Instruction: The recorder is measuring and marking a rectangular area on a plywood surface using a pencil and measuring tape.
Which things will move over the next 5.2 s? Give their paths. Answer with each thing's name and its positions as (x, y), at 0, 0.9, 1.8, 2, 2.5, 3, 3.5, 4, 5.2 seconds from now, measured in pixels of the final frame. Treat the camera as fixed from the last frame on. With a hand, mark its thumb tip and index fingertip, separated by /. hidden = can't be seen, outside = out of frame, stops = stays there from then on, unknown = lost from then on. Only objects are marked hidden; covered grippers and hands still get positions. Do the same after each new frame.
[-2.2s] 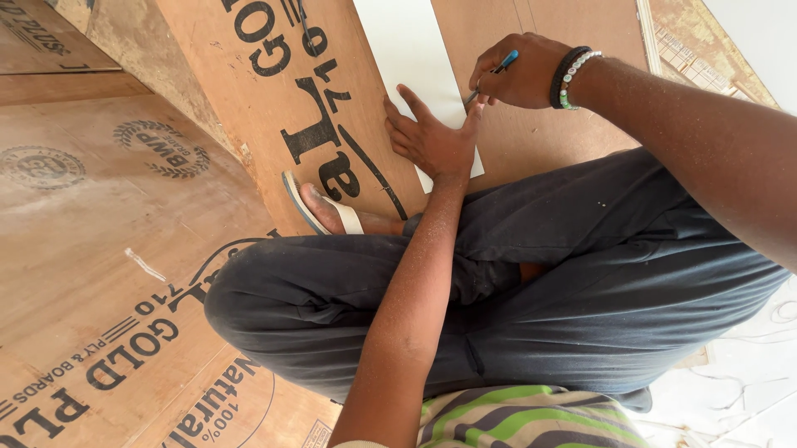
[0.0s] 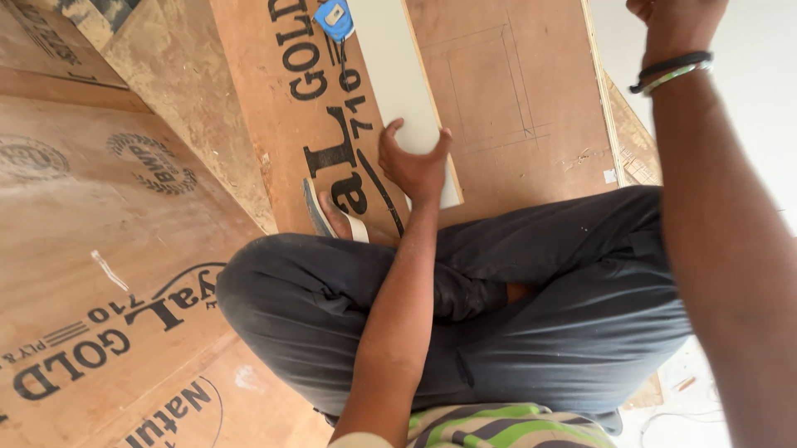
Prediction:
white laminated board strip: (401, 81) (290, 76) (285, 47) (282, 38) (313, 19) stops
grey pencil with blue end: hidden (532, 85) (394, 238) outside (587, 68) (585, 15) (562, 12) (556, 11) (568, 45)
left hand: (446, 132)/(399, 121) (339, 100)/(290, 90) (341, 94)/(283, 90) (339, 95)/(281, 90) (341, 86)/(288, 79) stops

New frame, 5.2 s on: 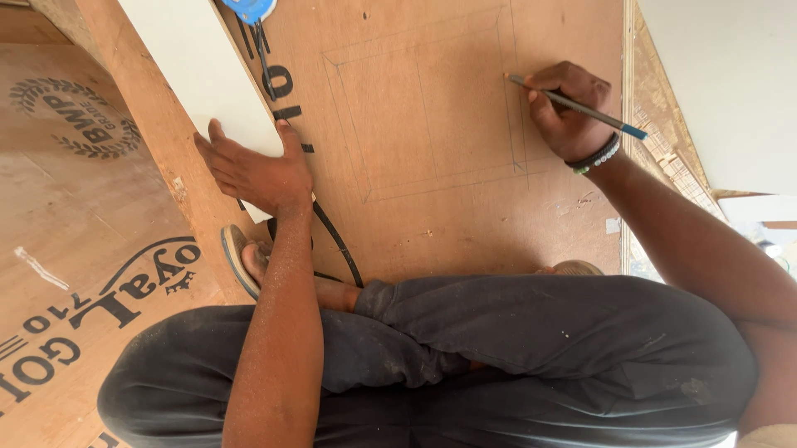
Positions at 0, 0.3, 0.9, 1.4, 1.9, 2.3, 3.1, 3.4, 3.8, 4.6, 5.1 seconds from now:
grey pencil with blue end: (577, 107) (563, 112) (569, 120) (564, 104) (573, 99) (575, 61) (564, 66) (563, 65) (563, 67) (584, 68) (561, 72)
right hand: (533, 79)/(535, 85) (526, 90)/(529, 91) (522, 102)/(528, 105) (522, 86)/(525, 89) (531, 77)/(532, 81) (528, 42)/(530, 48) (525, 47)/(523, 51) (525, 47)/(524, 50) (524, 45)/(523, 50) (550, 48)/(545, 47) (527, 59)/(527, 49)

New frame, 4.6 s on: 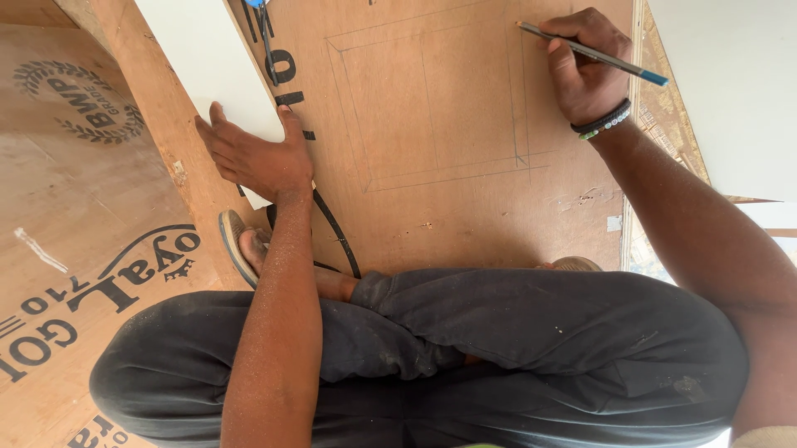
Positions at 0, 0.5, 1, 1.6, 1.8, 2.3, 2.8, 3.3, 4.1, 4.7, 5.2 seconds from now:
grey pencil with blue end: (592, 53) (568, 58) (568, 58) (571, 66) (571, 73) (576, 93) (581, 109) (584, 142) (585, 184) (590, 184) (700, 136)
right hand: (557, 32)/(552, 32) (533, 44)/(533, 33) (533, 43)/(532, 34) (533, 51)/(532, 48) (533, 58)/(532, 55) (534, 77)/(536, 75) (539, 93)/(540, 93) (547, 122)/(545, 123) (546, 169)/(545, 164) (552, 170)/(549, 168) (660, 112)/(642, 124)

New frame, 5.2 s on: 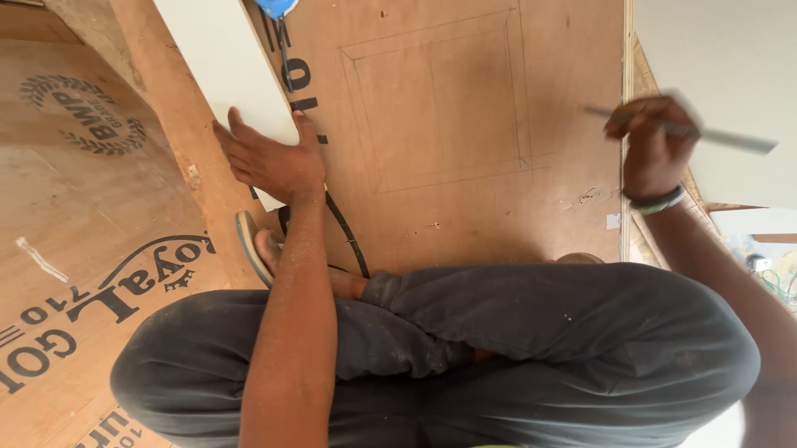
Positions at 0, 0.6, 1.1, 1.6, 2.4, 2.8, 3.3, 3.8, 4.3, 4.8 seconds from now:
grey pencil with blue end: (682, 129) (517, 156) (396, 175) (384, 125) (377, 122) (376, 122) (378, 124) (379, 124) (392, 123) (400, 121)
right hand: (644, 109)/(628, 121) (559, 10)/(532, 29) (367, 145)/(363, 127) (370, 105)/(367, 87) (362, 104)/(359, 89) (363, 105)/(358, 88) (363, 106)/(360, 91) (367, 106)/(364, 91) (380, 102)/(376, 87) (386, 100)/(383, 85)

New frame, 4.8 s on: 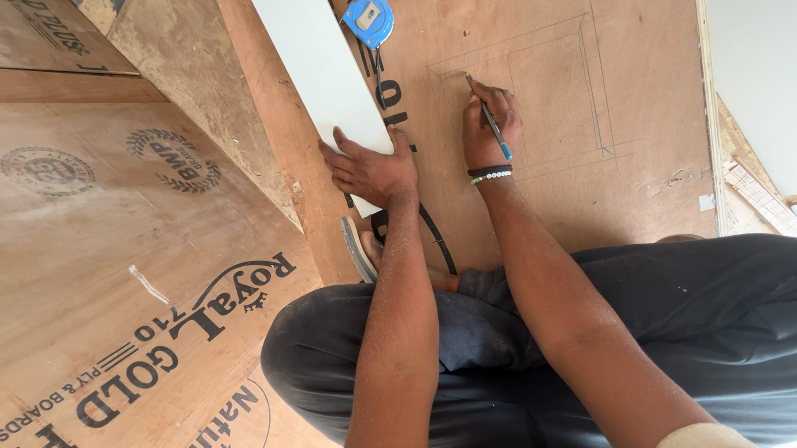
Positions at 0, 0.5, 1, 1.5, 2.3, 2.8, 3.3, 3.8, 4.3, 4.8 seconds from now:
grey pencil with blue end: (489, 117) (505, 117) (491, 118) (509, 112) (546, 105) (533, 110) (553, 97) (548, 102) (557, 99) (565, 97)
right hand: (477, 99)/(474, 86) (493, 97)/(491, 81) (479, 101)/(477, 87) (497, 93)/(495, 79) (534, 82)/(531, 70) (519, 90)/(516, 78) (546, 79)/(541, 66) (538, 85)/(533, 73) (546, 80)/(543, 70) (557, 77)/(554, 65)

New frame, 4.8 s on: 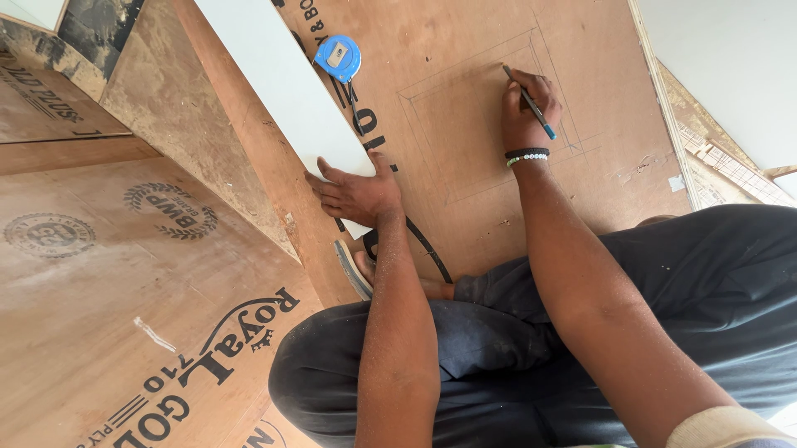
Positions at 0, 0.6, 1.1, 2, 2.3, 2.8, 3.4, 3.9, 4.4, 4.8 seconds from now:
grey pencil with blue end: (529, 102) (544, 96) (549, 91) (499, 138) (523, 112) (507, 97) (462, 107) stops
right hand: (518, 85)/(514, 74) (534, 79)/(527, 67) (543, 79)/(535, 65) (467, 123)/(451, 128) (509, 91)/(493, 83) (475, 90)/(469, 93) (435, 105)/(428, 98) stops

